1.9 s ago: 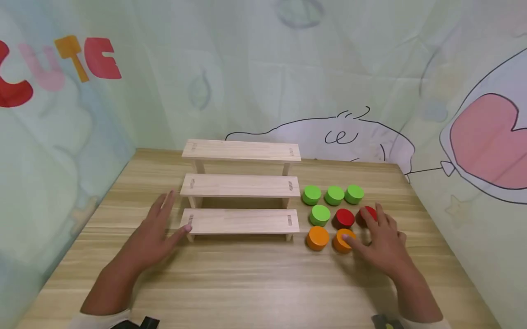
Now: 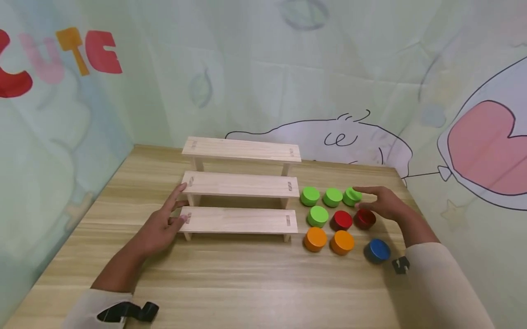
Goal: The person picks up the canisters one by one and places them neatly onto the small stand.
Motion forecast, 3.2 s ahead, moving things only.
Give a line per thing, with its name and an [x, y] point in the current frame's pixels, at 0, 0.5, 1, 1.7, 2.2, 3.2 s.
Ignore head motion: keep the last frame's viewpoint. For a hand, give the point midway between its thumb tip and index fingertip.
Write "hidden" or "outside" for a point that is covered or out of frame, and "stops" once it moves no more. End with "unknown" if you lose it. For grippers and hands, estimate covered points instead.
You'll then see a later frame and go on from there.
green round canister: [352, 196] [352, 196] [351, 197] [352, 196] [361, 173] [332, 133]
right hand: [343, 196] [340, 198] [342, 198] [343, 196] [351, 175] [324, 134]

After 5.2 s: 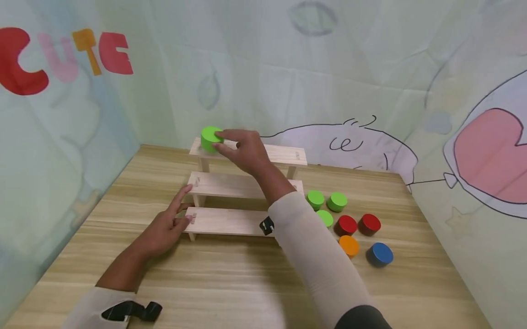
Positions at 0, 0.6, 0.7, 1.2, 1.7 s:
right hand: [206, 140] [203, 143] [203, 142] [204, 140] [218, 139]

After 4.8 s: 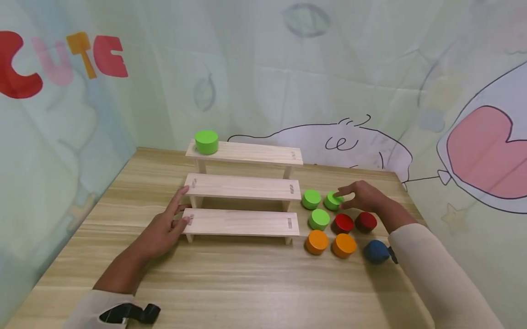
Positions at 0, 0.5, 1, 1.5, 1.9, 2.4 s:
green round canister: [333, 200] [332, 201] [332, 201] [333, 184] [330, 168] [326, 149]
right hand: [325, 201] [325, 202] [324, 202] [323, 186] [320, 171] [316, 152]

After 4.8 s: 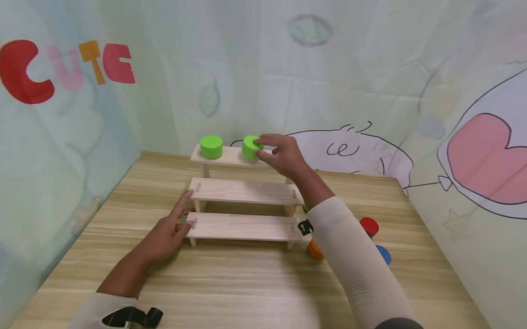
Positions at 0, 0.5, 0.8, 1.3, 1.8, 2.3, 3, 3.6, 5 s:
right hand: [245, 147] [243, 150] [242, 151] [242, 149] [254, 150] [279, 158] [304, 167] [303, 190] [302, 207]

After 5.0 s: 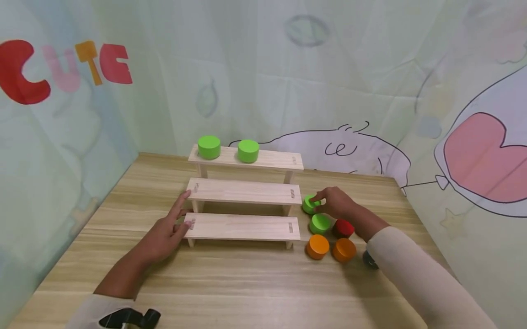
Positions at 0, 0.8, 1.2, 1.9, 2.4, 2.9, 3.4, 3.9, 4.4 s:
green round canister: [310, 204] [309, 202] [311, 192] [321, 165] [316, 156] [301, 152] [289, 152] [283, 154] [285, 155]
right hand: [300, 206] [297, 202] [298, 195] [311, 163] [306, 154] [291, 150] [279, 151] stops

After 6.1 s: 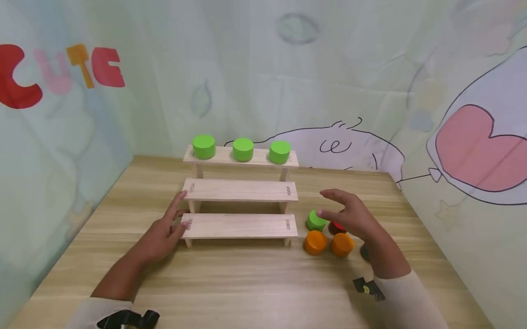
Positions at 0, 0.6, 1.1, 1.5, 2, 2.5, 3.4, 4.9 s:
green round canister: [315, 220] [315, 220] [315, 220] [315, 220] [315, 220] [316, 215] [320, 197] [271, 169]
right hand: [307, 201] [307, 214] [307, 221] [305, 223] [305, 223] [304, 216] [309, 198] [260, 171]

